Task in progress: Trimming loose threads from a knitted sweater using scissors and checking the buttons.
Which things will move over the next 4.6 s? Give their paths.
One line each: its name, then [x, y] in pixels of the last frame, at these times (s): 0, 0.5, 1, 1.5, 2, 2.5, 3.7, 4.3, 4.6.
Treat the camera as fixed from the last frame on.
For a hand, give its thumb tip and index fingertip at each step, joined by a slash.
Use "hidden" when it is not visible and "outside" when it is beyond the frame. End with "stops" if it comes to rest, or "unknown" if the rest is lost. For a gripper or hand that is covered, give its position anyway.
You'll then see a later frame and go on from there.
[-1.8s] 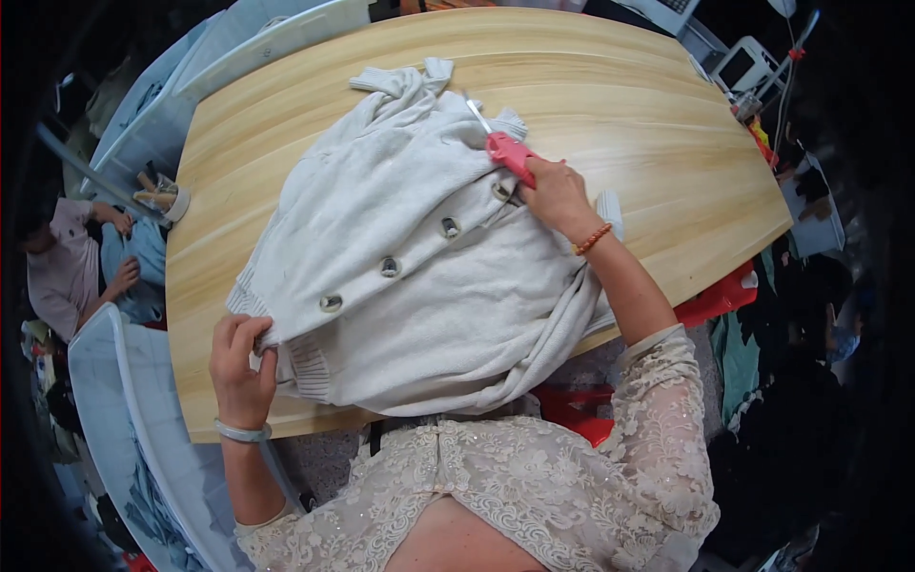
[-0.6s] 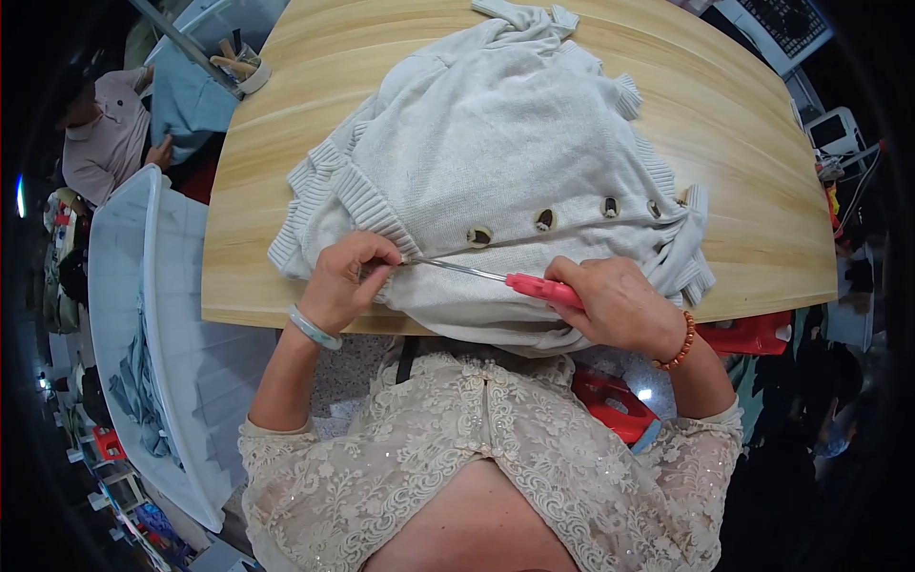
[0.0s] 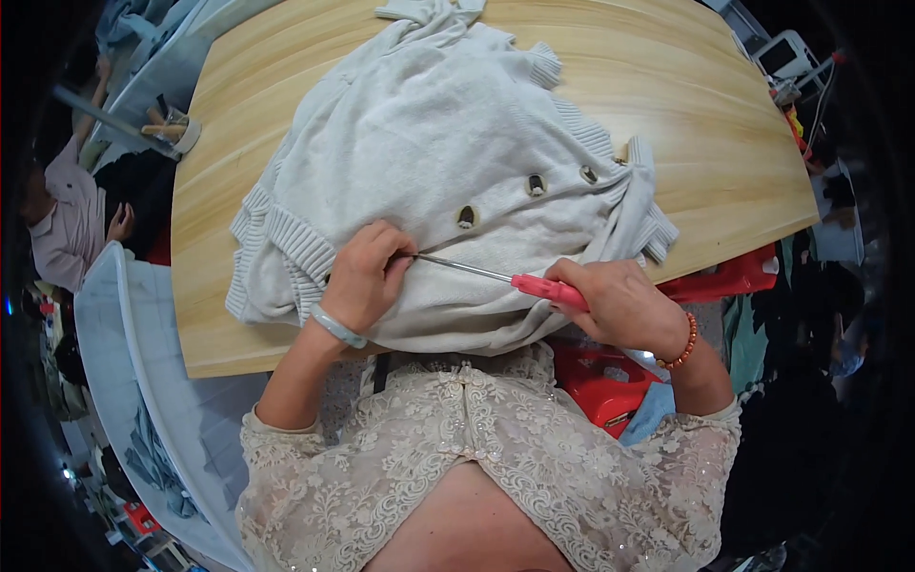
red-handled long-nozzle lighter: [530, 285] [578, 278] [616, 265] [653, 254] [667, 252] [660, 253] [462, 370] [371, 385] [366, 367]
off-white buttoned knit cardigan: [443, 193] [451, 191] [452, 183] [456, 176] [460, 176] [455, 174] [450, 199] stops
left hand: [406, 259]/[406, 249] [465, 232]/[467, 220] [514, 210]/[512, 189] [570, 187]/[572, 166] [604, 172]/[605, 155] [585, 187]/[587, 175] outside/[652, 397] outside [190, 531]/[182, 519]
right hand: [564, 303]/[560, 282] [605, 305]/[610, 287] [633, 293]/[638, 278] [662, 282]/[666, 265] [670, 282]/[676, 266] [663, 290]/[673, 267] [483, 381]/[468, 371] [372, 379]/[362, 347] [384, 374]/[368, 345]

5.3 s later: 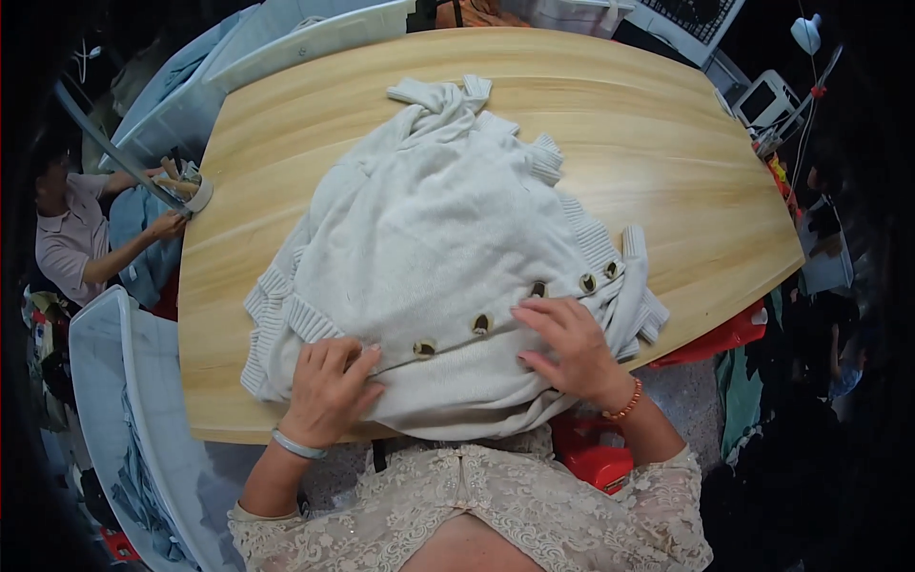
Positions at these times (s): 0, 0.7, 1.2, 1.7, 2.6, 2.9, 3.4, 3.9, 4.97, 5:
left hand: [371, 387]/[375, 353] [270, 329]/[279, 299] [273, 288]/[282, 266] [331, 369]/[322, 343] [333, 344]/[326, 334] [324, 350]/[320, 341] [337, 321]/[331, 311] [332, 340]/[334, 326] [319, 329]/[323, 321] [316, 328]/[319, 320]
right hand: [527, 352]/[521, 315] [581, 261]/[560, 230] [607, 122]/[583, 102] [595, 246]/[593, 221] [362, 348]/[337, 316] [356, 348]/[354, 334] [364, 353]/[352, 339] [368, 352]/[339, 313] [378, 332]/[368, 317] [384, 327]/[376, 311]

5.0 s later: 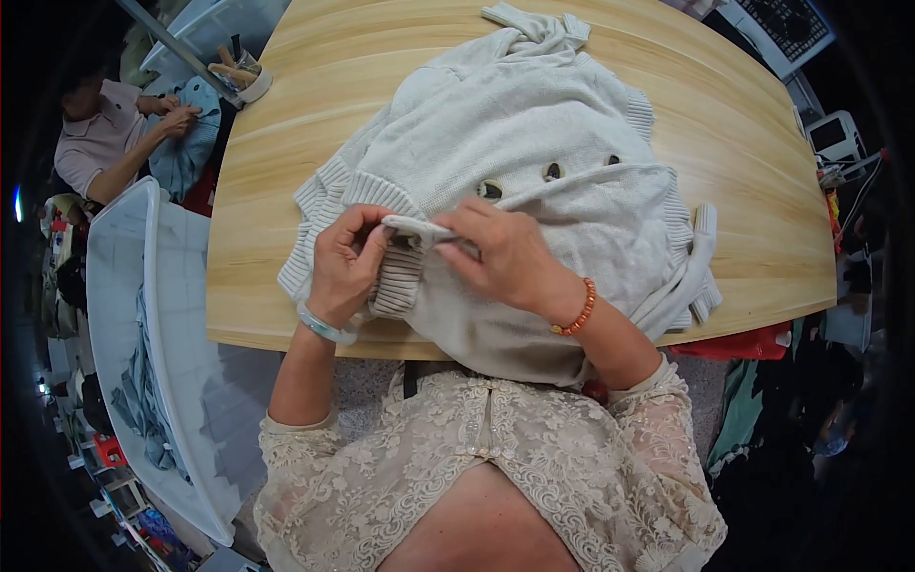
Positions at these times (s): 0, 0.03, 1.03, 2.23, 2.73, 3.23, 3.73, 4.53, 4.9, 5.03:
off-white buttoned knit cardigan: [515, 200] [517, 200] [562, 205] [534, 205] [544, 205] [584, 218] [577, 218] [559, 222] [565, 208] [561, 205]
left hand: [387, 231]/[393, 223] [383, 229]/[388, 221] [473, 197]/[470, 196] [467, 214]/[473, 206] [534, 190]/[538, 169] [536, 185]/[533, 184] [525, 205]/[540, 193] [518, 218]/[499, 208] [582, 184]/[585, 165] [578, 193]/[576, 185]
right hand: [456, 243]/[449, 225] [463, 239]/[459, 220] [480, 236]/[492, 201] [511, 235]/[504, 220] [567, 228]/[568, 216] [542, 221]/[555, 193] [556, 226]/[557, 200] [602, 244]/[610, 234] [598, 235]/[600, 220] [597, 234]/[602, 219]

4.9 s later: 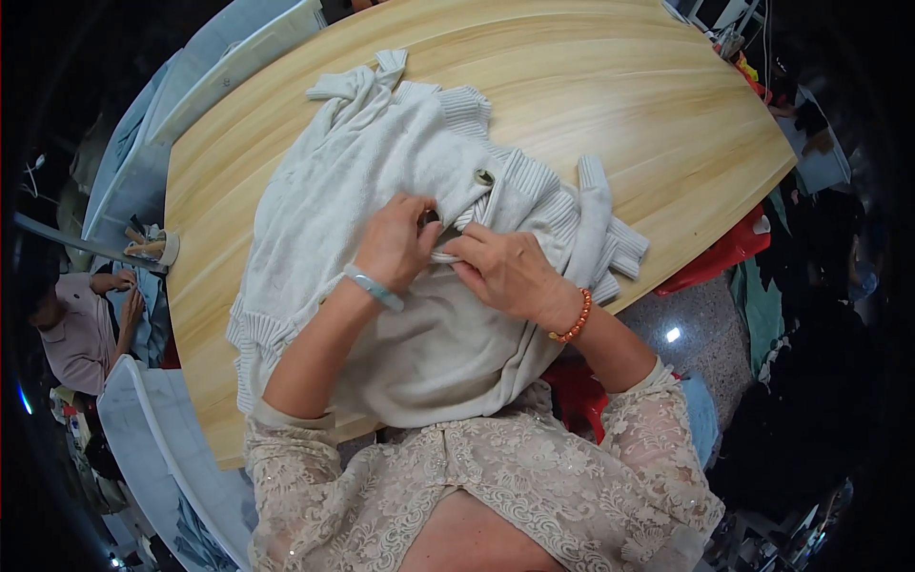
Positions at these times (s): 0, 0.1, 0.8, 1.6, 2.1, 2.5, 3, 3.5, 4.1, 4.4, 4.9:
off-white buttoned knit cardigan: [422, 257] [420, 254] [397, 264] [440, 281] [445, 264] [442, 273] [450, 268] [442, 278] [450, 281] [447, 272] [470, 264]
left hand: [430, 225]/[426, 205] [437, 231]/[434, 225] [427, 263]/[445, 248] [410, 281]/[405, 273] [494, 235]/[487, 227] [472, 244]/[472, 244] [450, 261]/[461, 254] [445, 272]/[457, 271] [471, 268]/[463, 258] [525, 227]/[518, 224] [526, 216]/[521, 217]
right hand: [464, 266]/[457, 252] [462, 265]/[458, 250] [474, 267]/[454, 243] [521, 281]/[522, 269] [521, 275]/[518, 261] [482, 282]/[492, 243] [496, 274]/[492, 256] [489, 296]/[494, 288] [557, 276]/[559, 265] [565, 258]/[569, 243] [541, 252]/[550, 231]

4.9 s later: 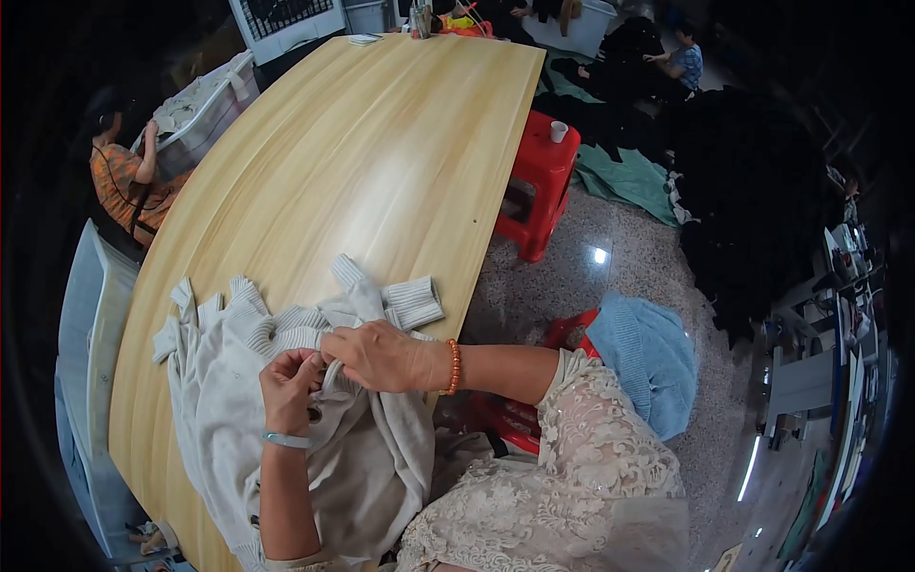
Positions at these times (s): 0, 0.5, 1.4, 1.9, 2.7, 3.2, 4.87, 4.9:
off-white buttoned knit cardigan: [307, 422] [313, 428] [308, 447] [286, 468] [239, 384] [363, 289] [280, 255] [280, 255]
off-white buttoned knit cardigan: hidden hidden hidden hidden [229, 560] [229, 560] [227, 511] [225, 509]
left hand: [316, 354]/[316, 356] [325, 397]/[320, 377] [331, 384]/[332, 375] [333, 410]/[319, 388] [335, 477]/[215, 458] [396, 460]/[331, 342] [251, 540]/[239, 525] [238, 538]/[228, 526]
right hand: [347, 370]/[335, 352] [351, 382]/[337, 364] [348, 381]/[347, 383] [347, 407]/[307, 378] [292, 376]/[251, 314] [329, 255]/[321, 212] [317, 319]/[284, 328] [312, 306]/[281, 315]

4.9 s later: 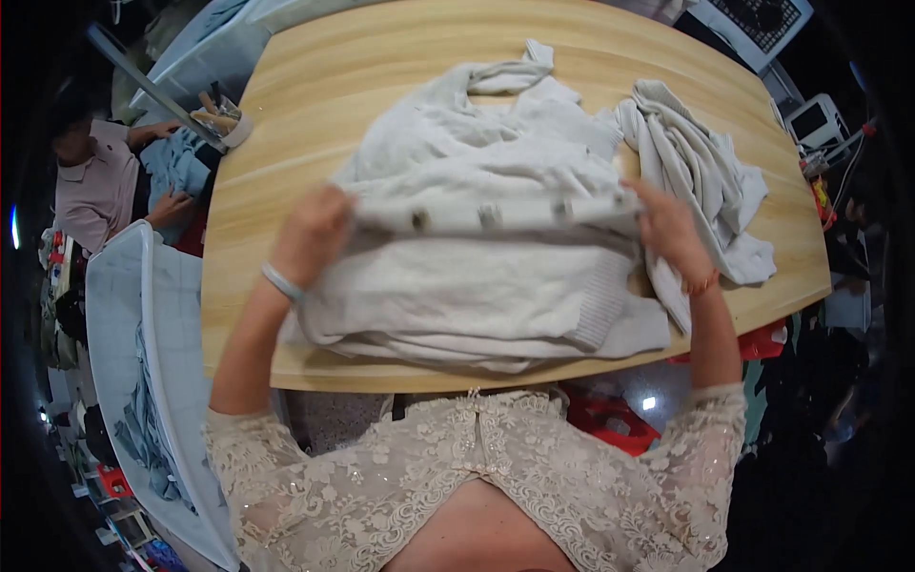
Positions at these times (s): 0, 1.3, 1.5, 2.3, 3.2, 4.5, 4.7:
off-white buttoned knit cardigan: [479, 222] [509, 229] [492, 216] [463, 214] [511, 218] [479, 224] [479, 224]
left hand: [339, 220]/[353, 203] [294, 251]/[303, 241] [366, 231]/[365, 222] [358, 247]/[361, 241] [362, 233]/[367, 228] [350, 354]/[347, 350] [367, 381]/[364, 378]
right hand: [651, 216]/[627, 185] [734, 255]/[725, 245] [697, 208]/[697, 197] [384, 254]/[385, 244] [377, 266]/[377, 235] [468, 307]/[455, 307] [475, 424]/[462, 415]

